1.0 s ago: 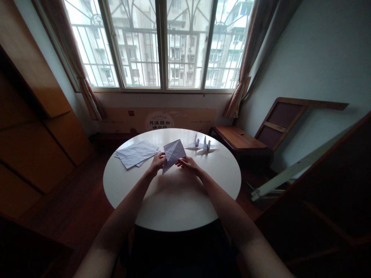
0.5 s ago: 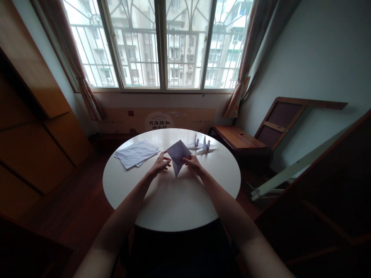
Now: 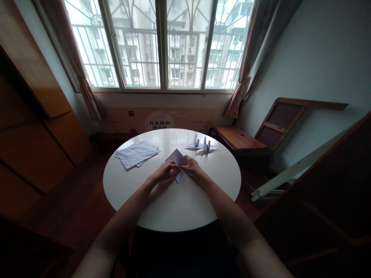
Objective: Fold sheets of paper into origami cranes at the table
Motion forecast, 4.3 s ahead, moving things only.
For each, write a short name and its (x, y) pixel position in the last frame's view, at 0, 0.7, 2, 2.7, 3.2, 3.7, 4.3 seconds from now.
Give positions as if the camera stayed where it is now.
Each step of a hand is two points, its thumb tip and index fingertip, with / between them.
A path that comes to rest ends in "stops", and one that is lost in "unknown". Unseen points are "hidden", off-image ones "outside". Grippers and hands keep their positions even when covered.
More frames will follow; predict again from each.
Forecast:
partly folded pale lavender origami paper: (177, 163) (177, 164) (176, 166) (174, 165) (174, 165) (173, 165) (172, 169)
left hand: (178, 172)/(181, 170) (180, 177)/(182, 170) (170, 168)/(174, 167) (171, 168)/(174, 164) (170, 177)/(171, 167) (170, 177)/(171, 167) (167, 166)/(169, 168)
right hand: (180, 166)/(182, 159) (181, 165)/(180, 162) (182, 165)/(179, 165) (177, 171)/(178, 167) (178, 172)/(178, 167) (179, 167)/(178, 166) (177, 164)/(177, 163)

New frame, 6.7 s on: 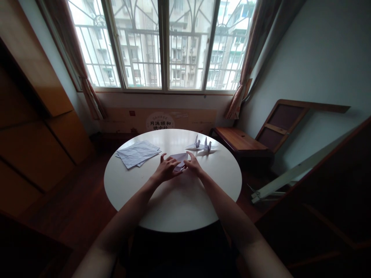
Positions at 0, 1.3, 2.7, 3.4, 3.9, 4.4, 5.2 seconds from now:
left hand: (181, 171)/(182, 164) (172, 166)/(175, 165) (174, 170)/(179, 166) (176, 170)/(177, 166) (176, 169)/(173, 163) (172, 166)/(167, 160) (168, 163)/(165, 160)
right hand: (183, 161)/(185, 152) (179, 167)/(180, 167) (180, 161)/(179, 159) (179, 166)/(177, 164) (178, 168)/(177, 167) (179, 167)/(177, 166) (182, 159)/(183, 162)

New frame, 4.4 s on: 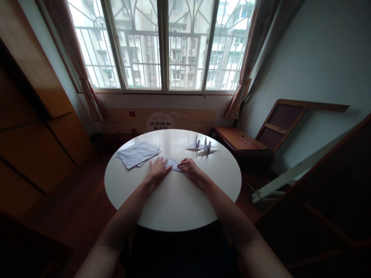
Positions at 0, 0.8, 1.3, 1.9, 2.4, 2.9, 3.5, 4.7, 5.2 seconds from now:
partly folded pale lavender origami paper: (173, 165) (174, 163) (180, 167) stops
left hand: (172, 166)/(167, 160) (168, 163)/(165, 161) (175, 170)/(180, 169) (172, 168)/(174, 169) (169, 170)/(170, 171) (165, 166)/(166, 167) (170, 169)/(171, 170) (176, 168)/(179, 165) (176, 172)/(179, 169)
right hand: (179, 168)/(177, 166) (182, 160)/(183, 163) (181, 165)/(179, 162) (183, 165)/(182, 163) (183, 165)/(182, 163) (183, 165)/(182, 163) (183, 165)/(182, 163) (186, 165)/(187, 159) (182, 167)/(183, 163)

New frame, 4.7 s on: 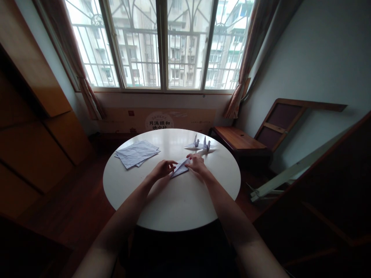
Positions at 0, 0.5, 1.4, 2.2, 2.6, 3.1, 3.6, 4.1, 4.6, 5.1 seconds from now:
partly folded pale lavender origami paper: (181, 168) (179, 168) (179, 167) (175, 167) (175, 167) (176, 167) (177, 168) (175, 165) (174, 169) (173, 171)
left hand: (175, 168)/(178, 165) (176, 171)/(178, 169) (177, 167)/(177, 169) (176, 172)/(176, 165) (175, 170)/(177, 166) (176, 171)/(178, 167) (175, 170)/(178, 167) (171, 161)/(172, 157) (171, 164)/(172, 159) (170, 165)/(171, 161)
right hand: (186, 165)/(187, 158) (182, 166)/(182, 162) (182, 166)/(182, 161) (177, 168)/(176, 167) (178, 167)/(178, 166) (180, 167)/(178, 167) (179, 164)/(178, 164) (181, 158)/(183, 152) (179, 169)/(178, 164) (178, 169)/(179, 166)

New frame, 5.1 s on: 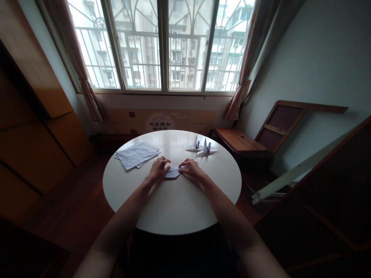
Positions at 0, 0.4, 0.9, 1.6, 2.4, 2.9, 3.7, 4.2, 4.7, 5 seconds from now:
left hand: (170, 167)/(172, 163) (176, 174)/(176, 171) (175, 173)/(175, 169) (175, 173)/(175, 172) stops

